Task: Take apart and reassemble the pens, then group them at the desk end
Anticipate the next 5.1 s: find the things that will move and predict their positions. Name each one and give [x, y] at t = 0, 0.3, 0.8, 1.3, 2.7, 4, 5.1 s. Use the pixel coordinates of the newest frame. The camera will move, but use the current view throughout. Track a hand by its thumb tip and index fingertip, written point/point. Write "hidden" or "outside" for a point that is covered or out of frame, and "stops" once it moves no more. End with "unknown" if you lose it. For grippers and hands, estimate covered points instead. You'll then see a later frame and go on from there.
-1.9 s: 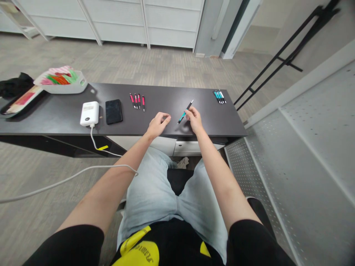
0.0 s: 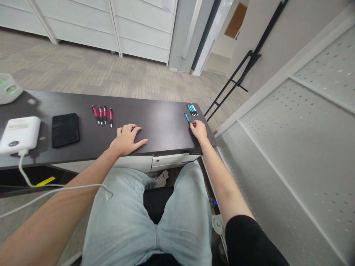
teal and black pen: [187, 118] [185, 118] [188, 112] stops
right hand: [190, 124]/[189, 126] [188, 126]/[189, 127] [191, 118]/[191, 118] [191, 116]/[191, 116] unknown

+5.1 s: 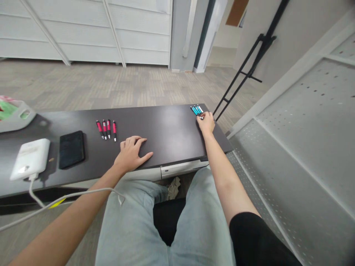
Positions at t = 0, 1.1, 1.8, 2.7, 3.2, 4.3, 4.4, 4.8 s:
pink and black pen: [109, 129] [109, 129] [112, 125] [154, 126] [159, 141] [157, 142] [159, 142] [159, 141]
left hand: [153, 151]/[151, 139] [154, 151]/[153, 140] [152, 150]/[153, 138] [152, 147]/[148, 133] [148, 143]/[152, 141] [149, 141]/[152, 144] stops
right hand: [199, 117]/[199, 118] [114, 122]/[116, 120] [111, 123]/[115, 119] [157, 123]/[165, 125] [163, 135]/[160, 140] [158, 141]/[157, 145] [158, 142]/[156, 144] [160, 141]/[156, 142]

